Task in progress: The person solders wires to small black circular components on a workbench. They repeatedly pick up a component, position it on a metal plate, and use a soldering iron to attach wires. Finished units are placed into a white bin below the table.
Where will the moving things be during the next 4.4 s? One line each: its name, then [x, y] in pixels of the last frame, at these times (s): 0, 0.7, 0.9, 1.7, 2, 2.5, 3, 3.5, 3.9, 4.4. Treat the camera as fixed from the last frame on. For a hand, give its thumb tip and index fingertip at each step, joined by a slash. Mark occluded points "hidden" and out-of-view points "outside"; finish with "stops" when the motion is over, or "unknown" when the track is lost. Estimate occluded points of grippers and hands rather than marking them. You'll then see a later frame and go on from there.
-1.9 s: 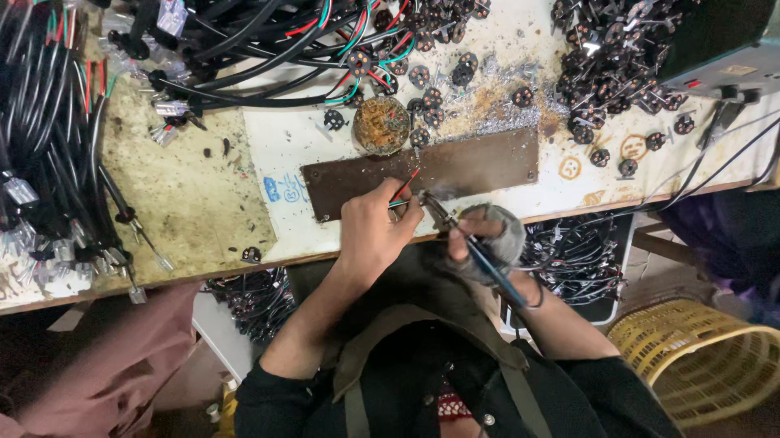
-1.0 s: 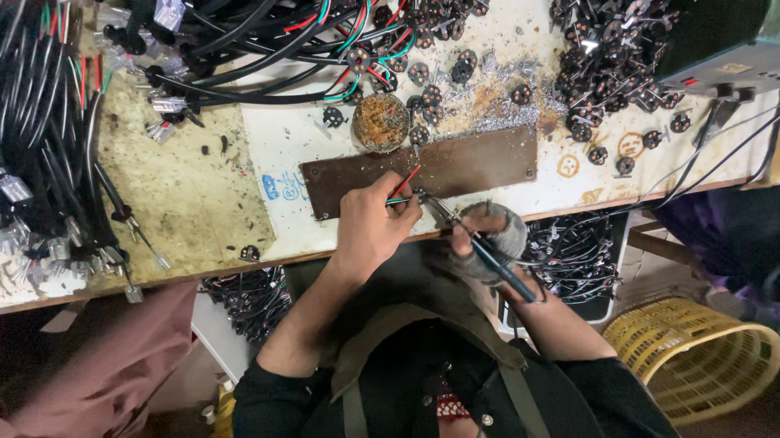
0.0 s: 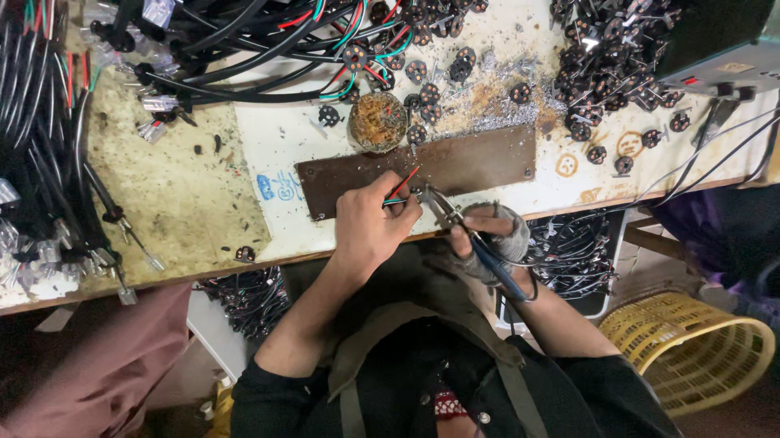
blue-handled soldering iron: [478, 246] [472, 240] [467, 227] [476, 208] [472, 212] [474, 222] [455, 225] [448, 225] [441, 227] [454, 253]
black cable with red and green wires: [392, 198] [401, 208] [394, 206] [388, 212] [391, 223] [371, 217] [376, 214] [384, 209] [381, 207] [380, 203]
small black circular component: [418, 191] [428, 197] [427, 198] [422, 202] [419, 212] [408, 215] [410, 198] [410, 195] [402, 197] [403, 196]
left hand: [416, 200]/[402, 202] [418, 206]/[406, 196] [422, 205]/[420, 191] [409, 207]/[401, 202] [408, 209]/[406, 204] [395, 192]/[387, 198] [409, 212]/[403, 212] [401, 198]/[394, 196] stops
right hand: [459, 225]/[472, 222] [440, 227]/[453, 218] [437, 214]/[459, 207] [432, 196]/[471, 179] [427, 199]/[464, 185] [435, 211]/[464, 188] [413, 215]/[448, 193] [416, 213]/[448, 196] [410, 218]/[440, 198] [436, 229]/[444, 223]

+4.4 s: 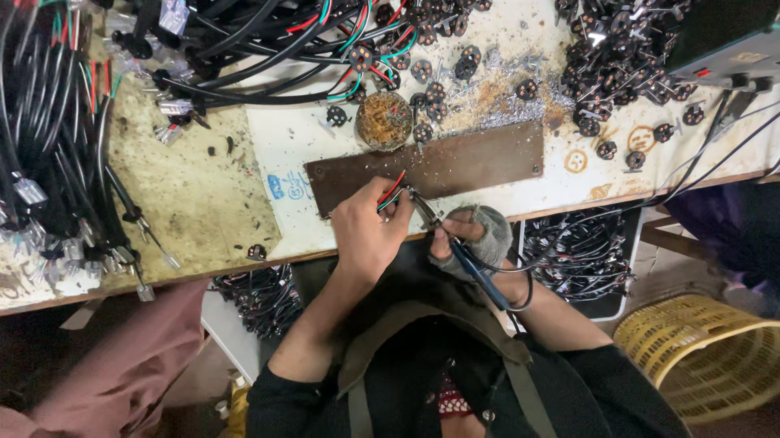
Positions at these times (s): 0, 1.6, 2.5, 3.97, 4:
blue-handled soldering iron: [461, 251] [476, 208] [497, 149] [472, 205] [471, 202]
black cable with red and green wires: [385, 201] [385, 205] [390, 206] [386, 225] [386, 225]
right hand: [442, 227]/[450, 221] [485, 172]/[474, 196] [466, 115]/[485, 97] [422, 201]/[460, 170] [423, 200]/[462, 171]

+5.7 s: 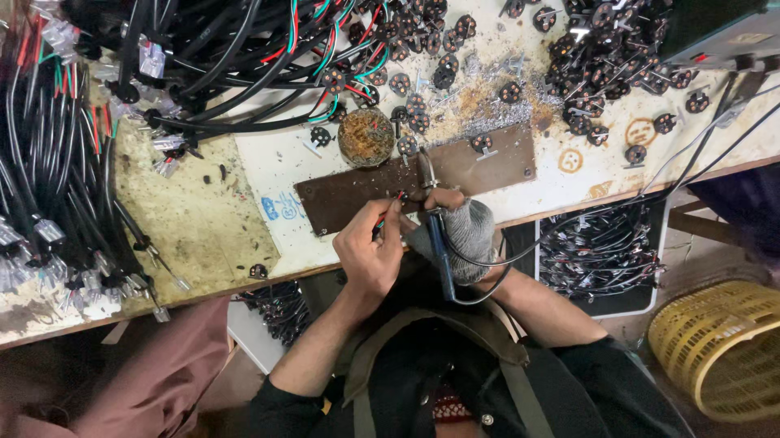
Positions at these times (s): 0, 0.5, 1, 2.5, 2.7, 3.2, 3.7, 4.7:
blue-handled soldering iron: [436, 227] [451, 226] [473, 247] [461, 255] [471, 251] [508, 179] [479, 198] [461, 180]
black cable with red and green wires: [378, 226] [395, 207] [384, 209] [385, 208] [384, 208] [386, 207] [384, 212] [388, 207]
right hand: [410, 228]/[433, 200] [430, 214]/[440, 197] [440, 222]/[451, 227] [444, 236]/[456, 234] [446, 229]/[452, 238] [454, 172]/[454, 155] [476, 168]/[474, 168] [460, 150]/[453, 126]

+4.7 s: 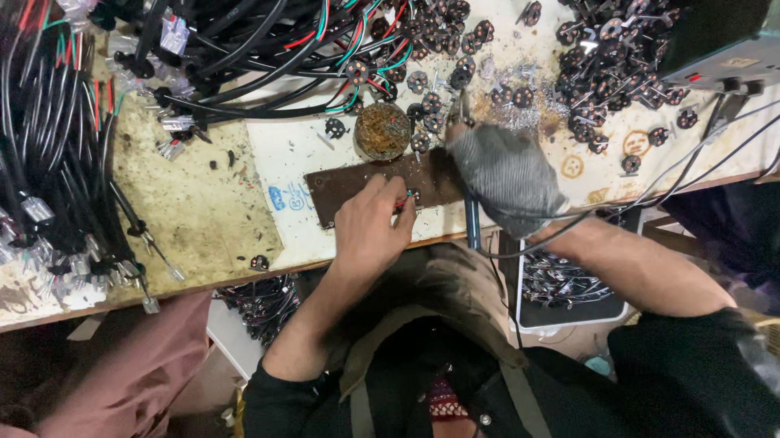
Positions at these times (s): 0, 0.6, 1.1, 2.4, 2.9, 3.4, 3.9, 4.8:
blue-handled soldering iron: [469, 183] [511, 116] [478, 215] [465, 214] [491, 216] [508, 226] [499, 221] [486, 264]
black cable with red and green wires: [399, 206] [401, 198] [383, 208] [136, 65] stops
black cable with red and green wires: [107, 167] [107, 167] [107, 167] [102, 219] [266, 252] [409, 281] [422, 240] [405, 247]
small black circular component: [413, 196] [412, 195] [411, 196] [178, 146] stops
left hand: [414, 201]/[401, 198] [412, 200]/[397, 201] [403, 205]/[381, 198] [111, 201]/[103, 231] [270, 270]/[259, 258] [376, 309]/[372, 321] [427, 239]/[427, 231] [410, 234]/[418, 246]
right hand: [469, 154]/[465, 130] [464, 118]/[507, 80] [477, 189]/[481, 188] [438, 205]/[458, 190] [469, 205]/[482, 187] [460, 215]/[497, 193] [453, 208]/[493, 191] [434, 256]/[453, 249]

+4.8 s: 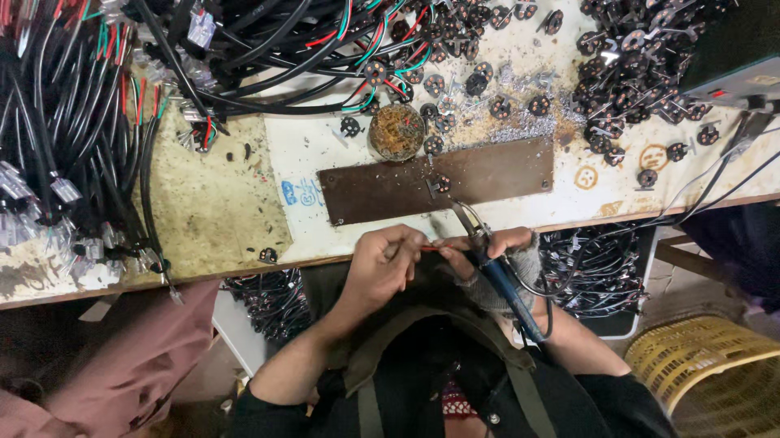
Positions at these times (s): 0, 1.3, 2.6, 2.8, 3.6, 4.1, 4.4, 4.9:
blue-handled soldering iron: [495, 270] [479, 266] [467, 248] [518, 226] [495, 238] [497, 234] [491, 226] [484, 233]
black cable with red and green wires: [414, 249] [394, 229] [308, 143] [422, 252] [408, 238] [393, 233] [380, 188] [407, 218]
left hand: [419, 236]/[427, 249] [400, 228]/[410, 233] [332, 192]/[362, 188] [422, 257]/[419, 258] [427, 228]/[428, 219] [424, 219]/[421, 215] [398, 178]/[387, 176] [430, 211]/[420, 205]
right hand: [443, 260]/[463, 253] [453, 240]/[468, 220] [430, 254]/[455, 223] [468, 207]/[500, 191] [454, 226]/[496, 208] [446, 221]/[489, 201] [452, 209]/[483, 196] [458, 219]/[488, 199]

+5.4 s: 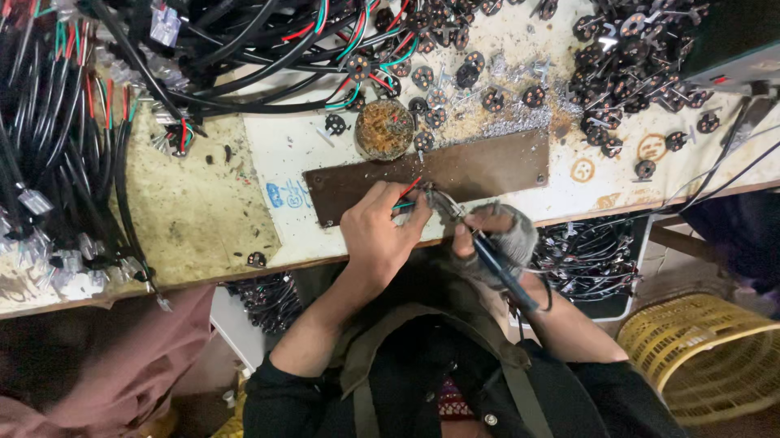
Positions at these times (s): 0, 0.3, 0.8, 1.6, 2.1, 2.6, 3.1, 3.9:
blue-handled soldering iron: [483, 248] [487, 245] [497, 241] [485, 250] [484, 236] [472, 217] [489, 217] [493, 207]
black cable with red and green wires: [401, 203] [407, 201] [406, 200] [407, 200] [406, 200] [408, 204] [404, 207] [422, 211]
small black circular component: [427, 187] [430, 186] [430, 187] [429, 183] [429, 185] [431, 186] [433, 190] [436, 200]
left hand: [426, 195]/[413, 190] [425, 193]/[413, 191] [429, 197]/[415, 195] [428, 191]/[415, 194] [426, 192]/[414, 193] [430, 201]/[418, 194] [426, 197]/[414, 192] [422, 214]/[419, 206]
right hand: [462, 215]/[472, 213] [466, 213]/[476, 210] [464, 221]/[476, 216] [468, 226]/[473, 226] [458, 222]/[482, 207] [458, 206]/[472, 190] [446, 215]/[478, 194] [440, 198]/[483, 175]

